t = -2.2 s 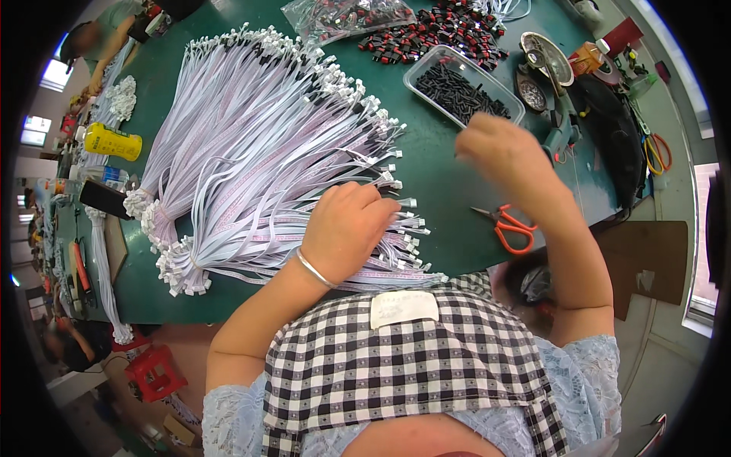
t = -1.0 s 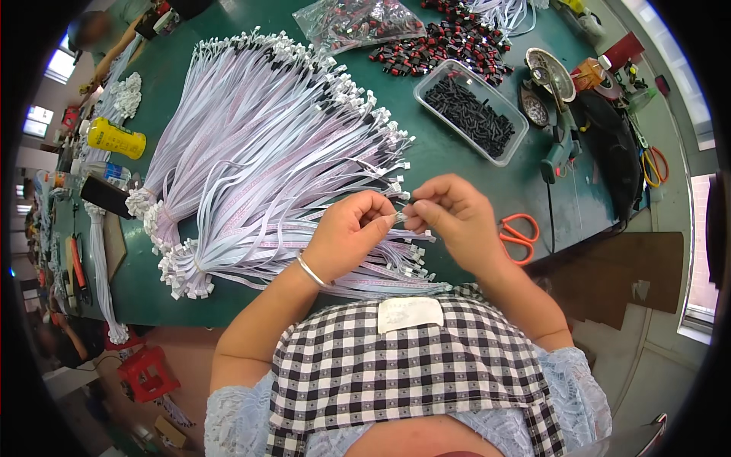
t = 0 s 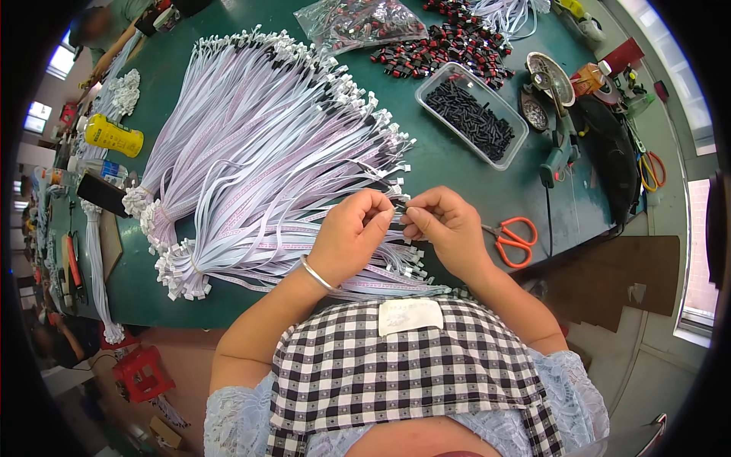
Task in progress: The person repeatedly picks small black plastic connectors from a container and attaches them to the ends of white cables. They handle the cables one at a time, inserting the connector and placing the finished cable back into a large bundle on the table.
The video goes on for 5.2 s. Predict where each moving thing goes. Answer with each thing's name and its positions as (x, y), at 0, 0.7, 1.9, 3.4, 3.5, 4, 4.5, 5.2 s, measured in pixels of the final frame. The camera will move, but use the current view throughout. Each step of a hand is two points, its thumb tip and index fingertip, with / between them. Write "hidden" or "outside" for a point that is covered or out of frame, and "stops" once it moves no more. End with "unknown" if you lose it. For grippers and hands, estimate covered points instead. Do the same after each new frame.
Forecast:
left hand: (388, 215)/(388, 212) (389, 215)/(386, 211) (389, 222)/(388, 212) (390, 226)/(393, 219) (383, 231)/(385, 221) (392, 225)/(397, 215) (397, 230)/(396, 223) (398, 230)/(395, 221)
right hand: (411, 211)/(409, 208) (410, 210)/(408, 207) (406, 215)/(405, 207) (472, 130)/(472, 119) (471, 128)/(471, 118) (475, 121)/(471, 118) (471, 141)/(463, 133) (423, 224)/(422, 216)

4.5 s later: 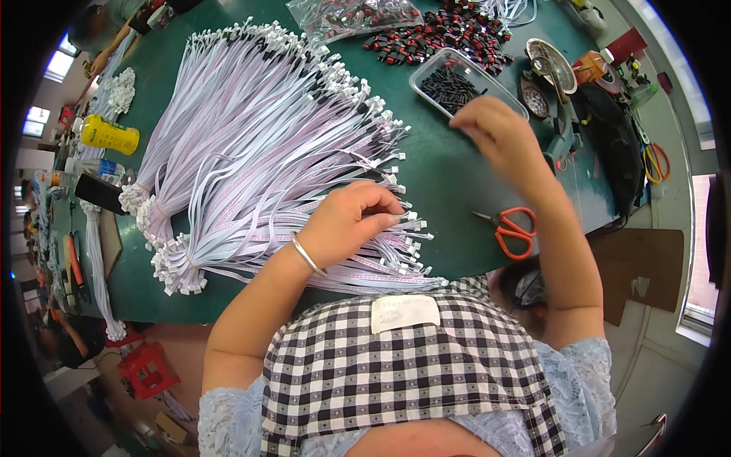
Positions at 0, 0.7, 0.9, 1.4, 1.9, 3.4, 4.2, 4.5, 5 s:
white ribbon cable: (399, 217) (397, 214) (398, 212) (397, 213) (397, 212) (399, 214) (398, 215) (387, 221) (383, 210)
left hand: (392, 221)/(391, 213) (392, 221)/(390, 212) (393, 219)/(392, 213) (390, 219)/(388, 213) (391, 219)/(389, 213) (390, 221)/(394, 209) (390, 221)/(394, 208) (376, 224)/(385, 203) (378, 211)/(379, 198)
right hand: (467, 128)/(459, 120) (418, 214)/(417, 206) (421, 210)/(422, 199) (418, 213)/(418, 206) (418, 214)/(419, 206) (415, 214)/(418, 206) (413, 221)/(412, 214) (409, 223)/(407, 215) (411, 200)/(409, 181)

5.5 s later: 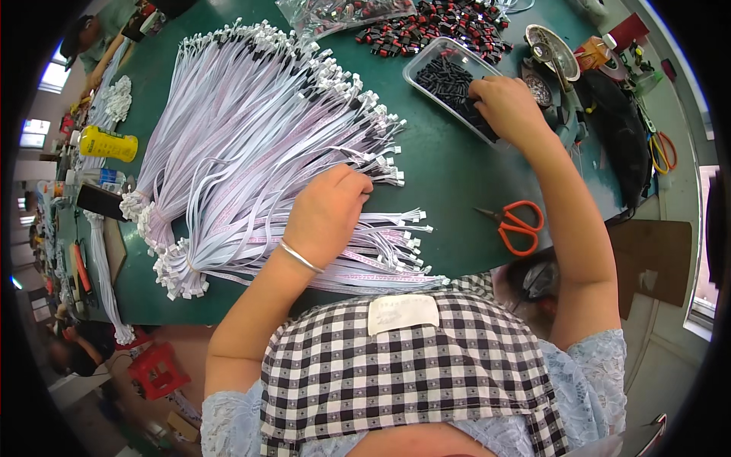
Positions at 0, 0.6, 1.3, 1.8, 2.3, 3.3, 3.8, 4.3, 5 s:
white ribbon cable: hidden (386, 211) (385, 214) (383, 211) (384, 211) (385, 212) (374, 216) (368, 214) hidden
small black sleeve: hidden hidden hidden (426, 199) (394, 193) (389, 203) (389, 216) (370, 211) hidden
left hand: (364, 198)/(365, 190) (381, 217)/(378, 213) (378, 220)/(372, 211) (379, 217)/(373, 209) (381, 217)/(374, 209) (383, 219)/(376, 212) (362, 224)/(363, 206) (363, 212)/(357, 205) (389, 229)/(390, 218)
right hand: (481, 102)/(474, 91) (473, 106)/(476, 100) (458, 197)/(455, 190) (435, 199)/(431, 188) (400, 199)/(398, 190) (398, 207)/(395, 198) (402, 221)/(397, 213) (385, 215)/(380, 209) (479, 107)/(478, 99)

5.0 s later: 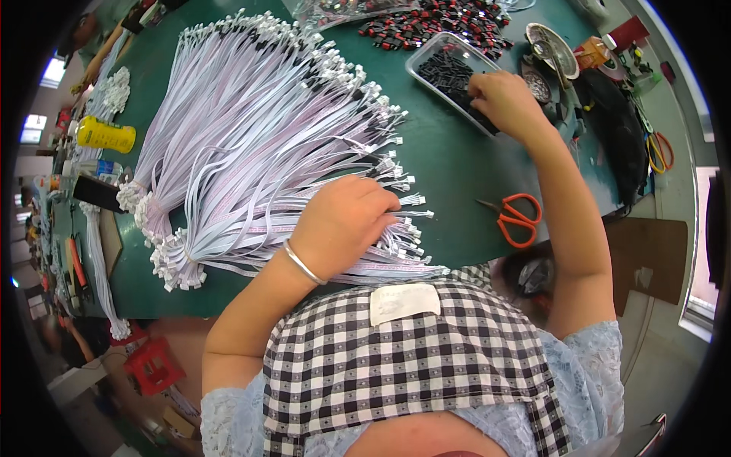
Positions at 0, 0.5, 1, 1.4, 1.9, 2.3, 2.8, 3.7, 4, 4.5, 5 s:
white ribbon cable: (396, 214) (408, 212) (395, 203) (395, 203) (396, 202) (393, 200) (354, 180) (381, 199) (392, 203) stops
small black sleeve: hidden hidden (434, 177) hidden hidden hidden hidden hidden (409, 190) (404, 198) (404, 199)
left hand: (389, 218)/(390, 207) (398, 216)/(400, 209) (389, 209)/(392, 206) (389, 207)/(390, 202) (389, 207)/(391, 202) (386, 202)/(388, 197) (348, 180)/(350, 178) (377, 201)/(377, 196) (387, 210)/(388, 202) stops
right hand: (478, 101)/(478, 93) (479, 97)/(476, 92) (454, 173)/(447, 161) (442, 186)/(435, 176) (436, 189)/(438, 185) (456, 169)/(452, 162) (415, 211)/(402, 197) (420, 207)/(416, 197) (420, 196)/(413, 185) (410, 205)/(409, 193) (410, 205)/(412, 196)

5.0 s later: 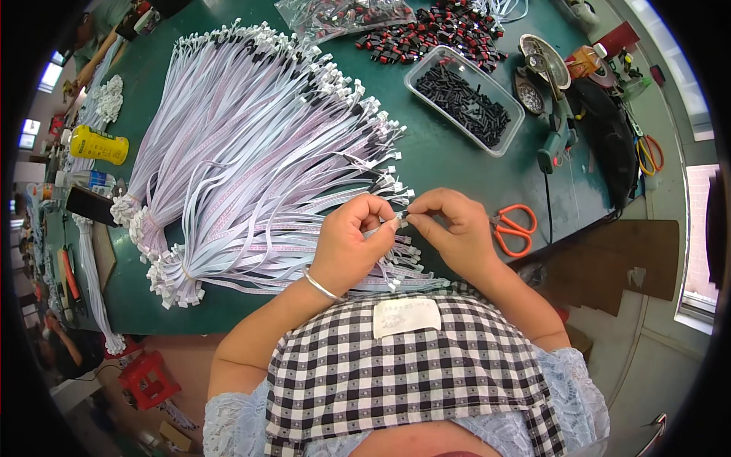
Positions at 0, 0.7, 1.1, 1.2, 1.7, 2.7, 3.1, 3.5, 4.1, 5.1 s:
white ribbon cable: (391, 222) (387, 236) (392, 240) (399, 235) (396, 219) (383, 191) (389, 196) (397, 198) (397, 198) hidden
small black sleeve: (404, 214) (408, 225) (396, 236) (404, 229) hidden hidden hidden hidden hidden hidden
white ribbon cable: hidden hidden hidden hidden hidden (360, 214) (397, 244) (407, 255) (372, 233) (376, 226)
left hand: (392, 227)/(389, 221) (384, 244)/(392, 220) (392, 247)/(398, 211) (395, 244)/(400, 207) (370, 231)/(373, 207) (342, 209)/(349, 203) (393, 254)/(397, 242) (400, 258)/(420, 246) (391, 247)/(388, 242) (381, 233)/(381, 224)
right hand: (411, 220)/(412, 211) (416, 231)/(417, 223) (406, 244)/(404, 233) (411, 232)/(409, 219) (434, 210)/(434, 208) (411, 173)/(413, 169) (416, 184)/(417, 179) (469, 108)/(463, 90) (463, 114)/(464, 108) (424, 217)/(413, 214)

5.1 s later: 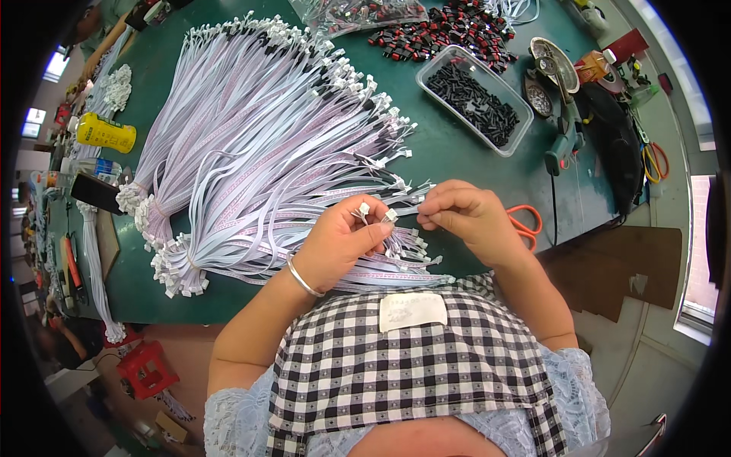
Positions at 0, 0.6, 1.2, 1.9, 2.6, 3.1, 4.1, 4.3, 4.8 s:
white ribbon cable: (384, 221) (386, 221) (387, 223) (388, 223) (379, 219) (379, 219) (379, 241) (382, 236) (378, 226)
small black sleeve: hidden (408, 210) (401, 214) (401, 220) (397, 212) (396, 211) (396, 231) (398, 228) (394, 218)
left hand: (389, 227)/(389, 219) (390, 228)/(389, 220) (390, 230)/(388, 222) (391, 230)/(389, 220) (383, 226)/(384, 217) (382, 225)/(383, 218) (374, 253)/(378, 221) (374, 250)/(377, 219) (372, 240)/(375, 225)
right hand: (432, 213)/(421, 210) (413, 214)/(413, 204) (412, 217)/(406, 213) (412, 222)/(405, 218) (405, 212)/(405, 199) (404, 215)/(404, 202) (403, 229)/(401, 219) (403, 230)/(403, 218) (403, 218)/(396, 212)

